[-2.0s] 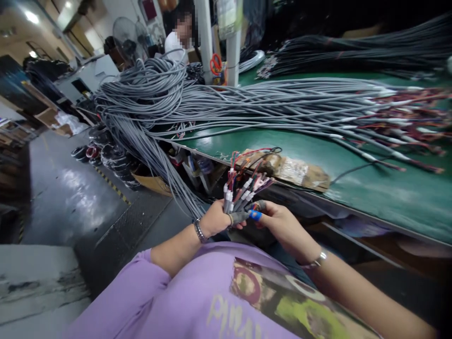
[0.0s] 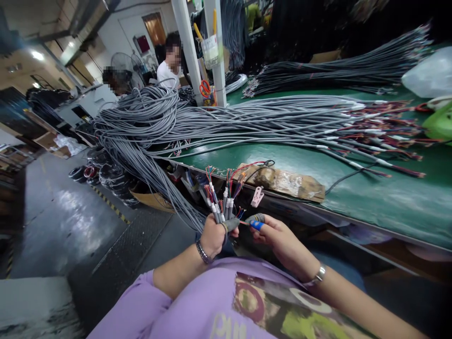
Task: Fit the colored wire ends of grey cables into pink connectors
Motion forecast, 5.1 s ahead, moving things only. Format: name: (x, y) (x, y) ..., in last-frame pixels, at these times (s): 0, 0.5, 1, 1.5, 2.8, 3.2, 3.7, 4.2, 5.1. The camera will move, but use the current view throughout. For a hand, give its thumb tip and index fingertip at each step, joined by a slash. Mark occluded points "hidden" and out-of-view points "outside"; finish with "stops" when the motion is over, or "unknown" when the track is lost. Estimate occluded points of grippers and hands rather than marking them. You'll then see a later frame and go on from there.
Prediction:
bunch of grey cables with colored wire ends: (222, 211) (225, 214) (221, 211) (230, 203) (229, 209) (234, 206) (232, 205) (234, 204) (236, 204)
left hand: (242, 217)/(237, 227) (245, 221)/(239, 229) (240, 216)/(236, 228) (249, 219)/(242, 218) (249, 221)/(241, 225) (253, 217)/(245, 222) (252, 215)/(244, 220) (254, 214)/(246, 220) (256, 214)/(247, 219)
right hand: (249, 222)/(251, 227) (241, 222)/(248, 226) (248, 223)/(248, 225) (259, 193)/(255, 202) (263, 194)/(254, 200) (261, 196)/(255, 202) (264, 191)/(254, 199) stops

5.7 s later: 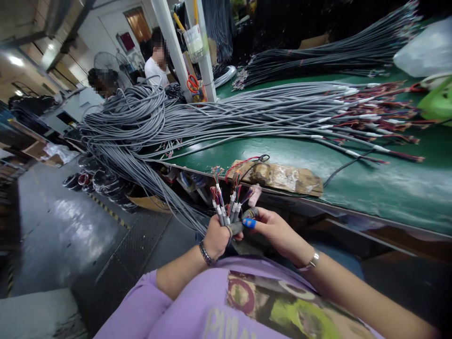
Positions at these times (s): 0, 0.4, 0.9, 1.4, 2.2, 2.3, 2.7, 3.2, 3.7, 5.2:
bunch of grey cables with colored wire ends: (227, 214) (223, 213) (227, 218) (221, 212) (230, 215) (229, 215) (224, 213) (219, 209) (220, 206) (232, 203)
left hand: (247, 222)/(241, 230) (242, 219)/(236, 228) (246, 228)/(238, 235) (239, 217)/(236, 226) (249, 226)/(242, 233) (247, 225)/(240, 232) (244, 220)/(238, 231) (239, 215)/(234, 224) (241, 213)/(236, 221) (253, 212)/(246, 218)
right hand: (243, 223)/(246, 222) (239, 224)/(243, 225) (237, 220)/(240, 221) (241, 220)/(244, 212) (241, 218)/(244, 223) (242, 214)/(244, 221) (240, 219)/(241, 221) (240, 218)/(243, 222) (261, 193)/(251, 204) (263, 185)/(248, 197)

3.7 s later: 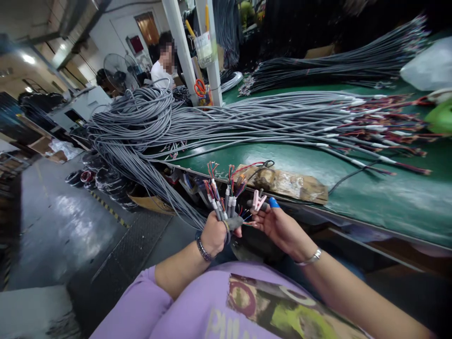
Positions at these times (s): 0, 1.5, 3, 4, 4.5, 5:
bunch of grey cables with colored wire ends: (224, 209) (235, 206) (231, 209) (229, 208) (233, 207) (229, 210)
left hand: (245, 217)/(239, 225) (257, 217)/(249, 223) (251, 214)/(247, 226) (249, 210)/(246, 222) (255, 211)/(250, 221) (250, 215)/(245, 226)
right hand: (265, 199)/(254, 209) (267, 190)/(252, 202) (265, 195)/(255, 204) (265, 195)/(257, 206) (264, 190)/(252, 198) (268, 194)/(256, 203)

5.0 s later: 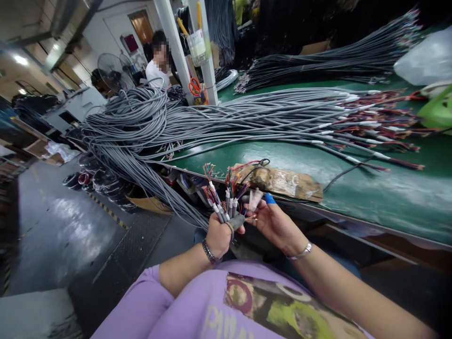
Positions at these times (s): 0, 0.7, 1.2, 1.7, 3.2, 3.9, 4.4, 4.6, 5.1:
left hand: (246, 215)/(242, 226) (248, 210)/(245, 218) (253, 211)/(248, 221) (247, 216)/(241, 227) (249, 216)/(246, 227) (255, 216)/(249, 226) (251, 212)/(247, 224) (253, 214)/(250, 222) (253, 216)/(249, 226)
right hand: (264, 193)/(252, 202) (263, 191)/(251, 201) (259, 189)/(250, 200) (257, 208)/(245, 212) (261, 192)/(257, 206) (260, 189)/(243, 196) stops

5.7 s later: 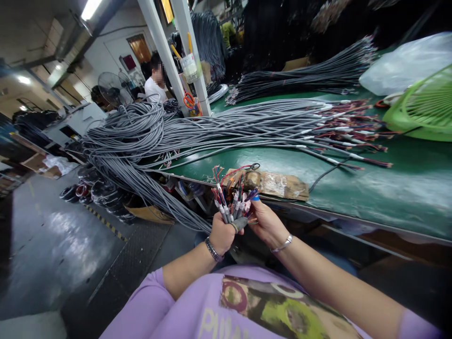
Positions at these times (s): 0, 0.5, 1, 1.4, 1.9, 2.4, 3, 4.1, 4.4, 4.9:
bunch of grey cables with colored wire ends: (230, 211) (227, 212) (217, 215) (217, 218) (221, 219) (226, 223) (214, 216) stops
left hand: (251, 218)/(242, 224) (248, 217)/(240, 224) (235, 220)/(230, 232) (236, 224)/(232, 236) (240, 227)/(235, 236) (244, 232)/(240, 239) (231, 220)/(230, 230) (232, 220)/(230, 233) (234, 221)/(231, 236) (230, 217)/(228, 227)
right hand: (249, 191)/(242, 203) (249, 190)/(240, 201) (251, 212)/(243, 218) (236, 224)/(237, 225) (242, 220)/(240, 225) (235, 223)/(238, 228) (235, 225)/(238, 229) (236, 224)/(235, 223) (233, 223)/(236, 223) (234, 225)/(238, 227)

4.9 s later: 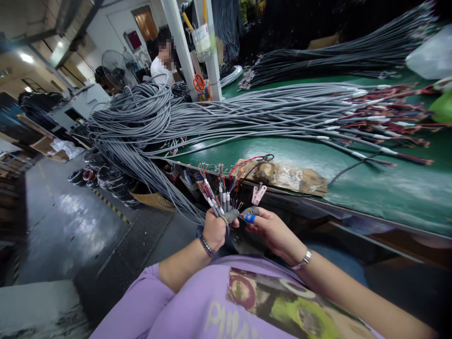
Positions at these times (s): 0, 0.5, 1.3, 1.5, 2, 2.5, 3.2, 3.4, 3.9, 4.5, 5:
bunch of grey cables with colored wire ends: (220, 205) (221, 204) (224, 206) (222, 204) (234, 201) (235, 203) (226, 206) (226, 205) (232, 203) (230, 205) (232, 210)
left hand: (239, 208)/(235, 218) (241, 208)/(236, 217) (243, 209)/(238, 220) (243, 209)/(236, 218) (256, 204)/(249, 217) (254, 206)/(249, 216) (246, 209)/(243, 220) (244, 206)/(243, 218) (251, 203)/(247, 214) (250, 206)/(245, 216) (252, 217)/(246, 225)
right hand: (243, 216)/(245, 219) (260, 203)/(255, 207) (253, 212)/(253, 213) (266, 195)/(257, 205) (263, 186)/(255, 194) (261, 186)/(250, 194) (259, 190)/(252, 193) (262, 188)/(255, 194) (261, 185)/(253, 192) (266, 187)/(254, 195) (250, 212)/(249, 214)

